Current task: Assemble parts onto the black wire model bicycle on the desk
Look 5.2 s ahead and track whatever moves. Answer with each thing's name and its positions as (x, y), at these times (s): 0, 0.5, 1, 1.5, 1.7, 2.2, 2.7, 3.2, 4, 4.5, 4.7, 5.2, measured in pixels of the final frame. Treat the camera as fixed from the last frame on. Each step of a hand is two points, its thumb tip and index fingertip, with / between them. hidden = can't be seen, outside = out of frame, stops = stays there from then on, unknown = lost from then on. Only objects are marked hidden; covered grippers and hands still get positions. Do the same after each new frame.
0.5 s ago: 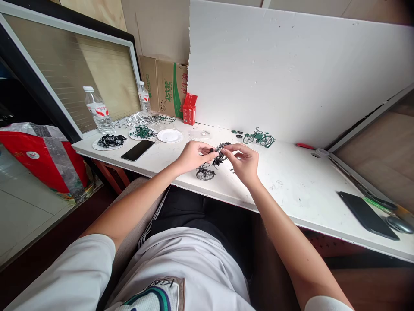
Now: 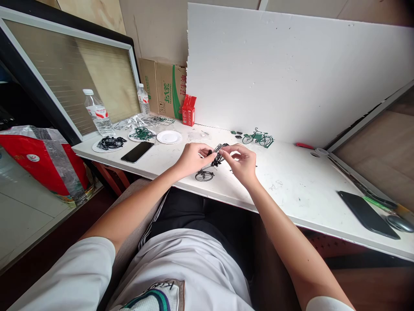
black wire model bicycle: (214, 161) (215, 160) (217, 159) (220, 160) (221, 161) (220, 161) (212, 162) (192, 147) (195, 152) (198, 152) (199, 152) (203, 152)
left hand: (218, 155)/(216, 155) (217, 154)/(218, 156) (219, 155)/(218, 154) (220, 153)/(218, 153) (221, 154)/(219, 153) (223, 154)/(219, 144) (218, 148)/(215, 145) (195, 128)/(193, 132) (196, 134)/(195, 138) (199, 136)/(200, 139) (200, 136)/(201, 139) (207, 134)/(208, 137)
right hand: (221, 151)/(222, 151) (222, 152)/(222, 152) (223, 151)/(223, 152) (224, 149)/(230, 140) (224, 149)/(226, 149) (221, 150)/(224, 151) (224, 146)/(219, 147) (232, 153)/(230, 151) (217, 154)/(213, 157) (216, 153)/(215, 157) (215, 154)/(215, 156) (226, 143)/(225, 145)

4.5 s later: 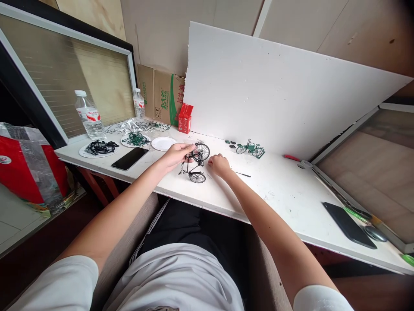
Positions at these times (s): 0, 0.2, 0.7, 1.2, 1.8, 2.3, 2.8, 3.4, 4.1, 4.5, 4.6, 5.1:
black wire model bicycle: (195, 162) (196, 162) (200, 162) (210, 169) (209, 171) (208, 168) (207, 168) (208, 167) (210, 169) (212, 174) stops
left hand: (197, 146)/(197, 148) (198, 146)/(198, 148) (205, 145)/(205, 148) (217, 150)/(217, 154) (215, 151)/(216, 154) (216, 153)/(218, 153) (217, 154)/(218, 154) (215, 151)/(217, 150) (217, 153)/(218, 153) stops
right hand: (212, 163)/(210, 166) (210, 163)/(210, 165) (224, 154)/(222, 156) (221, 158)/(219, 160) (221, 160)/(220, 161) (224, 160)/(222, 161) stops

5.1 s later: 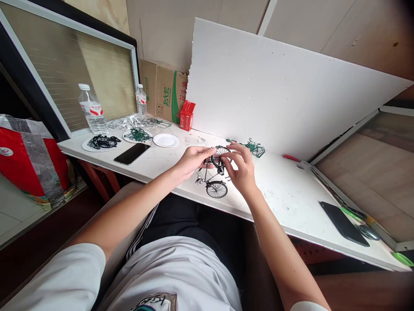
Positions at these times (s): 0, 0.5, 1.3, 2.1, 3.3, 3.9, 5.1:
left hand: (219, 149)/(219, 152) (220, 148)/(219, 152) (219, 151)/(218, 151) (217, 166)/(218, 160) (212, 168)/(213, 162) (213, 171)/(212, 161) (213, 171)/(212, 165)
right hand: (225, 159)/(221, 158) (226, 157)/(224, 156) (235, 151)/(233, 150) (218, 165)/(217, 167) (216, 166)/(214, 161) (216, 168)/(213, 162) (216, 170)/(212, 167)

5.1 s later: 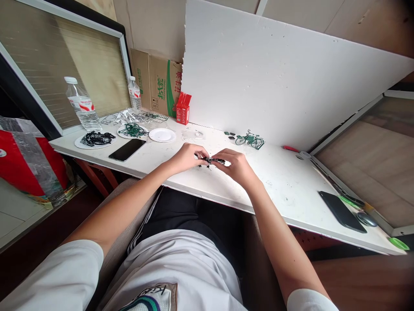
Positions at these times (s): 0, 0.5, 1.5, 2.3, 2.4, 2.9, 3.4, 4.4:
left hand: (210, 164)/(209, 159) (209, 164)/(206, 159) (207, 164)/(204, 161) (208, 162)/(207, 157) (208, 161)/(207, 156) (206, 159)/(210, 153) (205, 154)/(199, 153) (208, 162)/(207, 156)

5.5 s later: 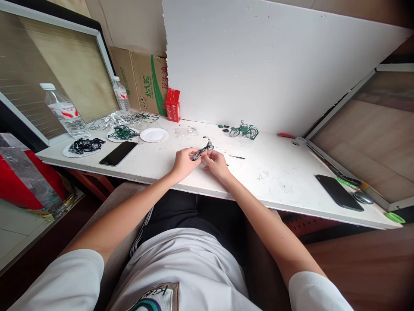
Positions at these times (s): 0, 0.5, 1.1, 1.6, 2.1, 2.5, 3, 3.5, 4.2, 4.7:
small thin black screwdriver: (237, 157) (237, 157) (237, 157) (220, 149) (207, 152) (203, 154) stops
left hand: (203, 157)/(201, 153) (201, 157)/(200, 153) (197, 151)/(195, 150) stops
right hand: (201, 153)/(202, 157) (205, 150)/(207, 153) (245, 159)/(242, 158) (227, 150)/(228, 152) (211, 155)/(211, 154) (208, 156)/(208, 155) (209, 155)/(209, 154) (209, 155)/(209, 155) (206, 158)/(208, 156) (208, 155)/(208, 167)

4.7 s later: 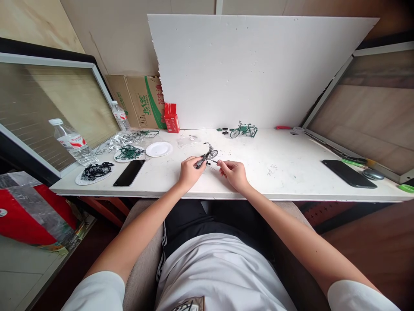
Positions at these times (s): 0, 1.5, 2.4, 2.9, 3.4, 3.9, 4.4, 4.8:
black wire model bicycle: (206, 156) (208, 158) (209, 157) (210, 158) (209, 157) (209, 158) (210, 159) (213, 162)
right hand: (218, 160)/(219, 172) (217, 163)/(215, 173) (216, 166)/(212, 169) (217, 164)/(215, 176) (220, 159)/(218, 169) (221, 159)/(218, 166) (221, 160)/(222, 170) (208, 175)/(221, 168)

